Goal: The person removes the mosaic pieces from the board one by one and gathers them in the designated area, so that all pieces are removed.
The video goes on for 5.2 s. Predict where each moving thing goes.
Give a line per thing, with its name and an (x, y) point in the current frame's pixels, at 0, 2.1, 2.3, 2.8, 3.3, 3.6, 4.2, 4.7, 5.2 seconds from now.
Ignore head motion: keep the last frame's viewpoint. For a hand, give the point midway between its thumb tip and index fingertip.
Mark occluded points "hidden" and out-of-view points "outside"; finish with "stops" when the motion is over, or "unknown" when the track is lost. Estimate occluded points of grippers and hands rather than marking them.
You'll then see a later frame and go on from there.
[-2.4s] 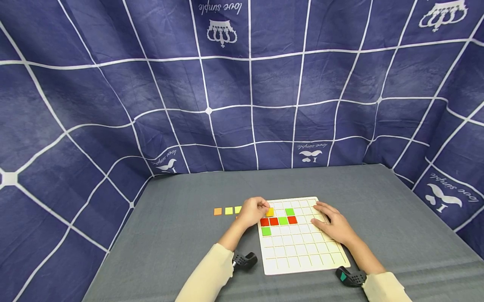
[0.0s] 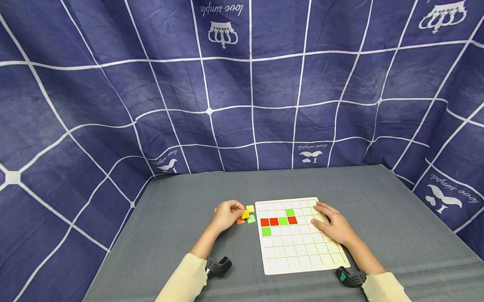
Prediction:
yellow-orange square mosaic tile: (245, 215) (229, 221) stops
left hand: (241, 213) (224, 220) (224, 220) (224, 220) (224, 220) (224, 218) (230, 216) (236, 215) (243, 214)

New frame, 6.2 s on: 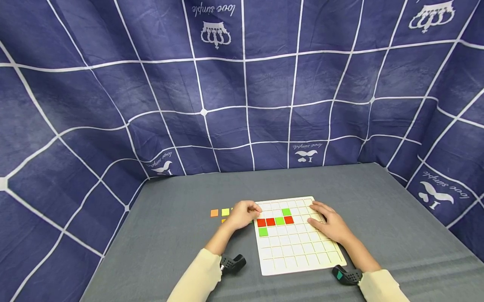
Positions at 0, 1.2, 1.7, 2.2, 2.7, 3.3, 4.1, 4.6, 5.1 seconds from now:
green square mosaic tile: (286, 211) (286, 211) (286, 211) (287, 212) (287, 212) (283, 211) (267, 211) (261, 212) (255, 212)
left hand: (258, 215) (280, 213) (285, 213) (285, 213) (283, 211) (280, 211) (263, 211) (257, 211) (251, 212)

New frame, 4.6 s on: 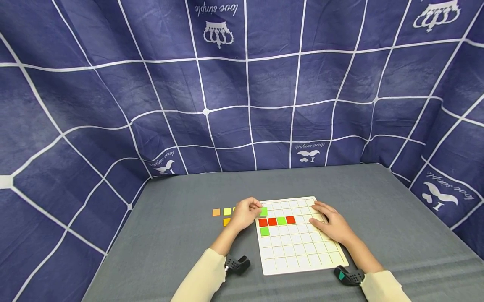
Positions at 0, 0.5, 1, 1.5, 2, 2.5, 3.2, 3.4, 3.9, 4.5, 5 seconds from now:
green square mosaic tile: (263, 211) (257, 212) (250, 214) (243, 214) (235, 216) (229, 217) (221, 217) (218, 218) (216, 221) stops
left hand: (259, 211) (253, 212) (244, 213) (237, 214) (229, 216) (223, 216) (215, 217) (212, 218) (210, 221) stops

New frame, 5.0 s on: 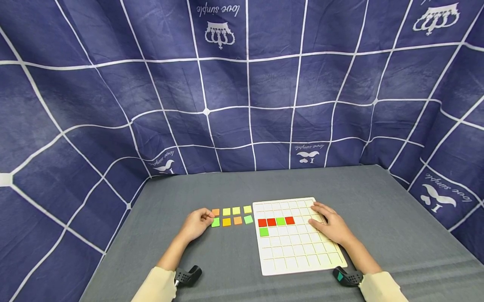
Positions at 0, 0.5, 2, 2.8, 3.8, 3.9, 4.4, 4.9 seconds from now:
left hand: (209, 222) (209, 222) (233, 218) (251, 221) (260, 223) stops

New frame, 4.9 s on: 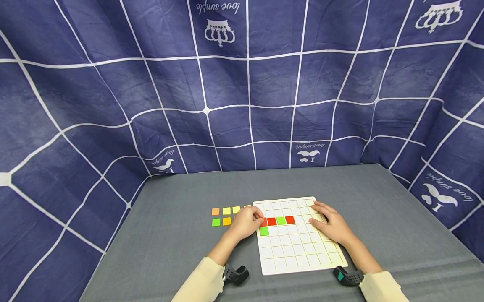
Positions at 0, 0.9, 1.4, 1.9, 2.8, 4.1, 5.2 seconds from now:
red square mosaic tile: (263, 222) (262, 222) (257, 223) (253, 225) (250, 229) (250, 230) hidden
left hand: (260, 222) (259, 222) (254, 222) (249, 224) (246, 228) (249, 227) (262, 223)

